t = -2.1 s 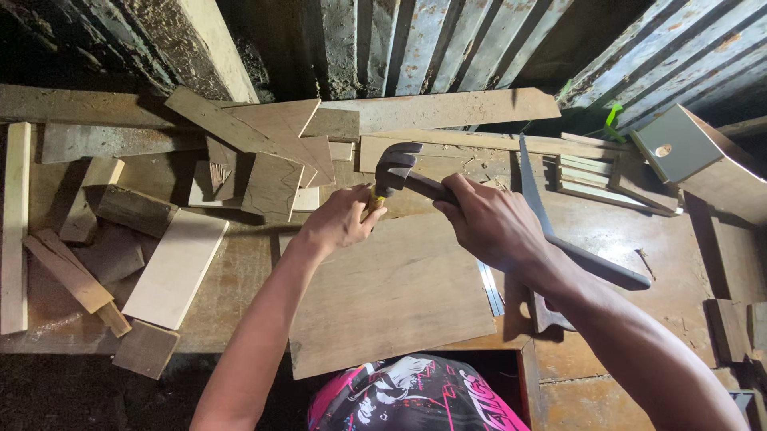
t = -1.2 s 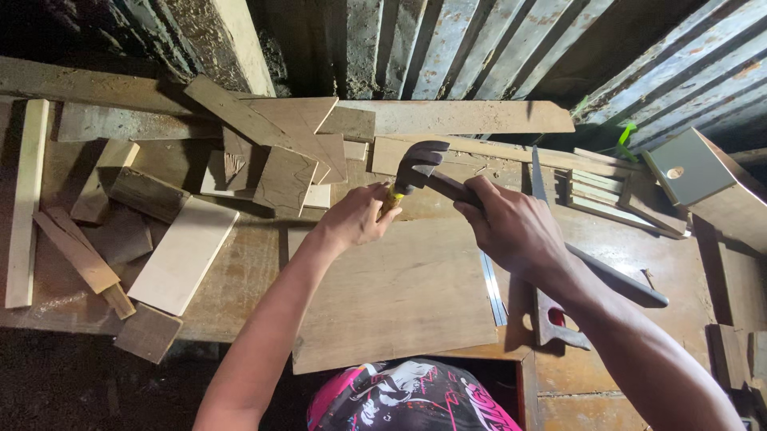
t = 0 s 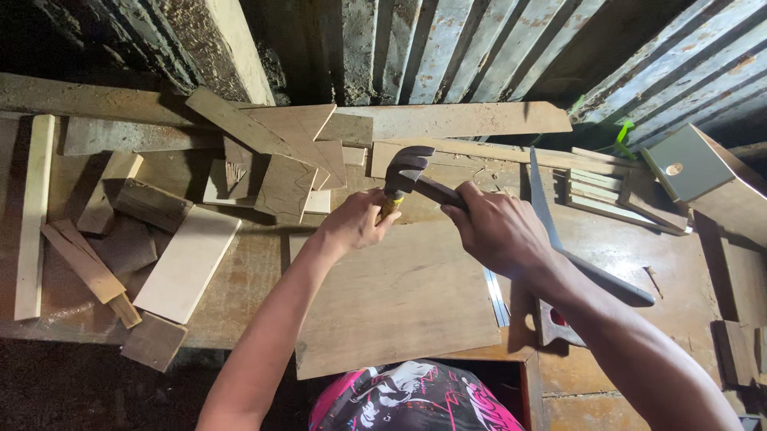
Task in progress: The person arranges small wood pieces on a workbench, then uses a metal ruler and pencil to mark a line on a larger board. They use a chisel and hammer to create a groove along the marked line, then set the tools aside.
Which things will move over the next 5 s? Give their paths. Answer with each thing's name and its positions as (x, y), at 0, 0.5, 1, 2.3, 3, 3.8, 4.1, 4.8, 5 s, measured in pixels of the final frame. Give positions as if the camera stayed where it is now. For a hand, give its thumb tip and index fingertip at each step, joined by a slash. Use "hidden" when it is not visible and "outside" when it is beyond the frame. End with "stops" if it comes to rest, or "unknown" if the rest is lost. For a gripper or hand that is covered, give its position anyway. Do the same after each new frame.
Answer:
dark claw hammer: (431, 188) (433, 198) (500, 127) (496, 124) (508, 120) (453, 267) (454, 274) stops
yellow-handled chisel: (389, 207) (385, 210) (386, 207) (385, 204) (386, 206) (351, 219) (327, 237) stops
left hand: (395, 214)/(390, 206) (393, 214)/(387, 205) (393, 215)/(386, 208) (393, 212)/(385, 207) (392, 214)/(384, 211) (351, 220)/(353, 214) (308, 243)/(305, 233) (303, 245)/(299, 238) (301, 242)/(297, 235)
right hand: (448, 206)/(465, 207) (447, 209)/(464, 209) (488, 173)/(500, 170) (490, 164)/(504, 163) (503, 159)/(513, 162) (459, 282)/(470, 285) (460, 292)/(470, 295) stops

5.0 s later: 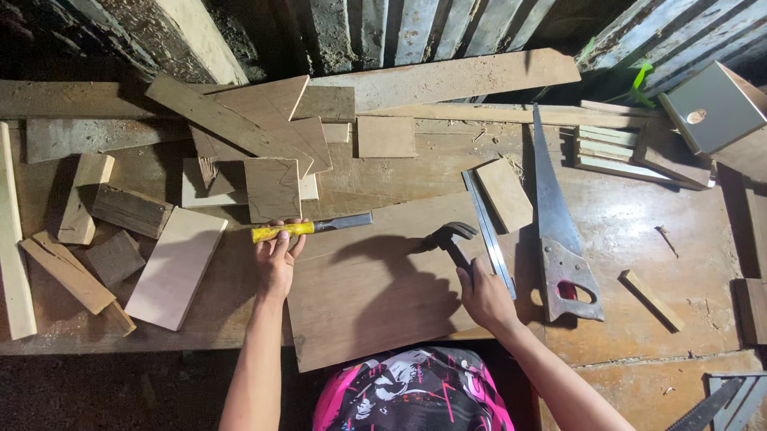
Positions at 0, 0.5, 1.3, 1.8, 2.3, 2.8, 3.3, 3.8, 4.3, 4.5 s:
dark claw hammer: (457, 253) (458, 252) (457, 253) (455, 250) (457, 182) (427, 175) (424, 176) (451, 130) (503, 98) (445, 171)
yellow-handled chisel: (312, 227) (313, 230) (314, 231) (326, 221) (353, 208) (372, 197) stops
left hand: (286, 232)/(282, 225) (286, 235)/(283, 227) (292, 236)/(287, 228) (316, 221)/(310, 213) (364, 214)/(352, 199) (381, 207)/(372, 192) (380, 206)/(372, 192) (381, 207)/(373, 190) (381, 209)/(374, 193) (380, 208)/(374, 198)
right hand: (460, 270)/(472, 270) (460, 269)/(473, 267) (459, 269)/(471, 273) (458, 267)/(471, 269) (462, 213)/(479, 220) (441, 203)/(458, 204) (441, 204)/(459, 204) (453, 177)/(471, 180) (491, 159)/(507, 164) (455, 189)/(463, 196)

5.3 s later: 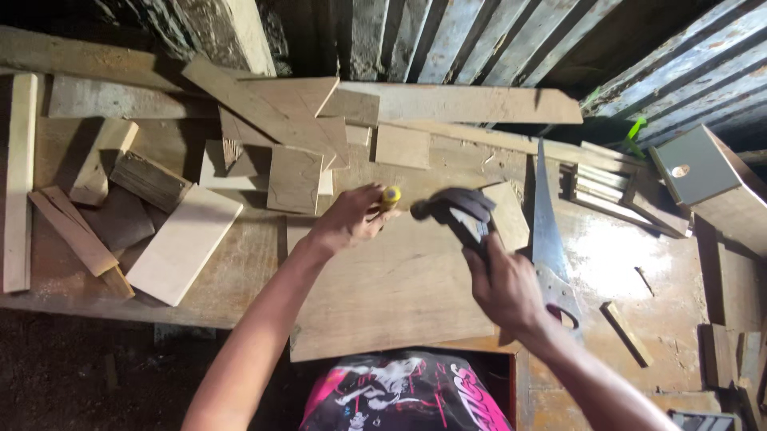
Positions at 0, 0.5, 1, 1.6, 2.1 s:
dark claw hammer: (469, 232) (446, 270) stops
yellow-handled chisel: (386, 202) (320, 227) (323, 227) (331, 219) (335, 215)
left hand: (391, 213)/(389, 206) (298, 227)/(295, 223) (304, 229)/(297, 222) (314, 219)/(305, 210) (321, 211)/(314, 203)
right hand: (470, 256)/(482, 254) (453, 282)/(462, 282) (451, 282)/(461, 282) (452, 289)/(462, 289) (449, 289)/(459, 291)

